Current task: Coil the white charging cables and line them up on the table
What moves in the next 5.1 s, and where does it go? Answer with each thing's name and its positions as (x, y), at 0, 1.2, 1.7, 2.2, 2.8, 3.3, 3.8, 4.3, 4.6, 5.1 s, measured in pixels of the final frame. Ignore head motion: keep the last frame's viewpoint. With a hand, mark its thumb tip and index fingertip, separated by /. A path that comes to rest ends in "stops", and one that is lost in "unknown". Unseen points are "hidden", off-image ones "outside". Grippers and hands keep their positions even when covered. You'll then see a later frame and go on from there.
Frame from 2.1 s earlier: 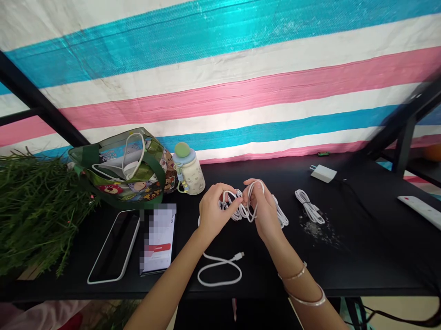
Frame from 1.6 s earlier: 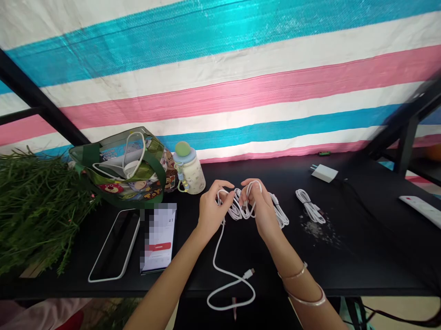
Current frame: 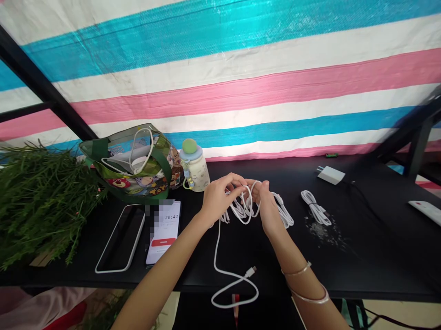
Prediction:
white charging cable: (245, 202) (244, 204) (245, 206) (247, 208) (265, 205) (268, 207) (259, 193) (258, 190) (258, 191) (264, 188)
left hand: (241, 187)/(245, 186) (237, 184)/(243, 188) (242, 187)/(244, 190) (236, 185)/(241, 183) (239, 203)/(240, 220) (246, 218)/(245, 222) (241, 185)/(245, 190) (245, 175)/(252, 182) (244, 177)/(253, 184) (233, 182)/(234, 194)
right hand: (264, 178)/(235, 185) (247, 181)/(230, 185) (235, 193)/(236, 196) (253, 175)/(250, 180) (283, 168)/(277, 168) (281, 169)/(273, 172) (260, 181)/(254, 184) (253, 181)/(250, 183) (250, 183)/(247, 184) (265, 176)/(258, 179)

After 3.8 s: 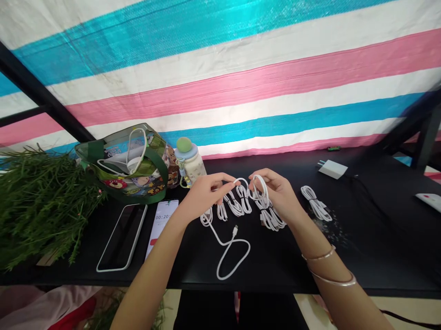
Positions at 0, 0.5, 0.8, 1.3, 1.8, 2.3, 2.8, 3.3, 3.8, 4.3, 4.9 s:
white charging cable: (254, 191) (253, 188) (253, 189) (259, 186) (256, 186) (257, 188) (257, 189) (258, 192) (261, 192) (279, 190) (273, 194)
left hand: (235, 184)/(240, 188) (239, 173)/(247, 180) (238, 175)/(248, 181) (228, 181)/(230, 192) (220, 176)/(228, 174) (219, 180)/(223, 179) (220, 179)/(224, 178) (248, 199)/(253, 196) (260, 205)/(264, 211) (259, 229)/(270, 241) (223, 193)/(245, 195)
right hand: (253, 179)/(249, 181) (247, 178)/(245, 181) (244, 181)/(242, 182) (259, 173)/(253, 177) (251, 177)/(246, 177) (255, 174)/(249, 177) (251, 175)/(245, 178) (251, 174)/(252, 177) (257, 172)/(257, 176) (279, 163)/(279, 169) (267, 169)/(270, 170)

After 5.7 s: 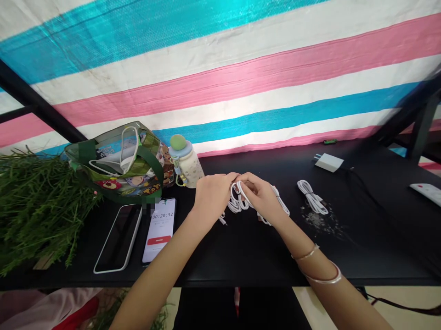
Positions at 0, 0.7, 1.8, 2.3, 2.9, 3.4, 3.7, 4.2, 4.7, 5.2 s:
white charging cable: (239, 191) (247, 186) (245, 190) (240, 188) (239, 193) (242, 195) (242, 196) (241, 196) (240, 191) (245, 189)
left hand: (229, 182)/(233, 180) (227, 185)/(228, 194) (238, 179)/(239, 195) (252, 190)/(238, 194) (246, 185)/(244, 189) (233, 182)/(239, 190) (236, 183)/(238, 194) (239, 182)/(239, 195) (249, 196)/(243, 197) (251, 200)/(254, 199)
right hand: (234, 182)/(235, 188) (242, 177)/(239, 182) (245, 180)/(237, 182) (242, 182)/(236, 184) (240, 181)/(232, 181) (243, 180)/(231, 183) (242, 182)/(229, 186) (242, 181)/(230, 185) (245, 180)/(234, 184) (250, 178)/(239, 180)

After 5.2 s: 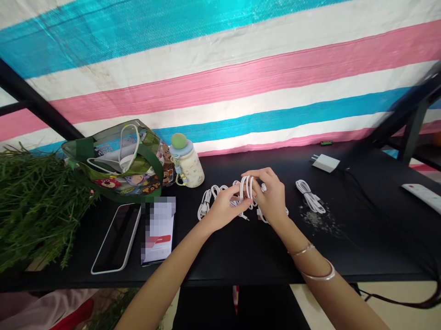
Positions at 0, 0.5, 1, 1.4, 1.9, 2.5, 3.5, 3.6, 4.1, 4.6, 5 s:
white charging cable: (246, 188) (252, 186) (253, 183) (250, 183) (249, 181) (252, 185) (275, 189) (275, 189) (282, 189) stops
left hand: (252, 199)/(255, 198) (253, 198)/(261, 206) (251, 192)/(254, 206) (250, 193)/(255, 206) (244, 192)/(247, 204) (249, 199)/(250, 211) (248, 198)/(253, 191) (250, 199)/(252, 196) (249, 194)/(244, 199) (238, 184)/(234, 202) (231, 182)/(237, 188)
right hand: (251, 177)/(240, 179) (255, 171)/(248, 173) (253, 168)/(253, 171) (249, 171)/(250, 172) (253, 172)/(241, 167) (245, 176)/(244, 174) (277, 170)/(278, 169) (276, 170)/(277, 170) (290, 169)/(293, 166) (285, 169)/(295, 168) (289, 169)/(297, 167)

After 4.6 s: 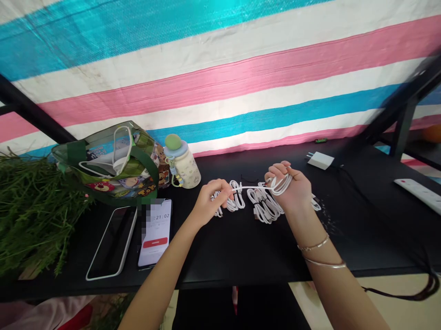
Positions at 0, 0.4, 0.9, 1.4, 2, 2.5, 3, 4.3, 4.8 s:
white charging cable: (277, 186) (278, 186) (263, 189) (244, 194) (250, 185) (252, 194) (260, 194) (251, 190) (251, 190)
left hand: (233, 185)/(229, 203) (226, 182)/(232, 188) (223, 178)/(227, 181) (232, 171)/(238, 176) (233, 181)/(233, 186) (248, 193)/(249, 195) (245, 192)/(244, 188) (240, 192)/(239, 193) (242, 197)/(240, 192)
right hand: (280, 168)/(289, 167) (283, 167)/(291, 165) (262, 170)/(260, 168) (242, 173)/(237, 182) (240, 175)/(242, 177) (247, 171)/(245, 179) (257, 173)/(258, 174) (251, 173)/(248, 177) (254, 172)/(251, 176)

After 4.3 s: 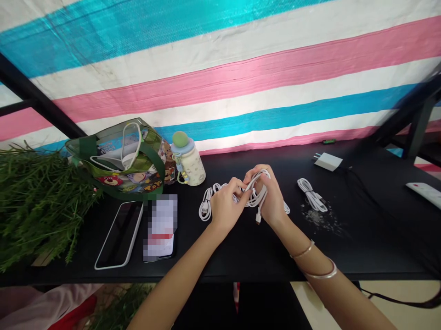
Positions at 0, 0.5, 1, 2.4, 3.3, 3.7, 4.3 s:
white charging cable: (257, 188) (256, 188) (256, 188) (252, 190) (240, 183) stops
left hand: (245, 190)/(244, 191) (247, 195)/(245, 190) (250, 193)/(248, 187) (250, 189)/(255, 181) (231, 185)/(236, 184) stops
right hand: (258, 171)/(255, 174) (261, 170)/(257, 174) (259, 175)/(252, 178) (259, 166)/(247, 175) (250, 174)/(246, 172) (241, 179)/(245, 172) (249, 174)/(241, 175)

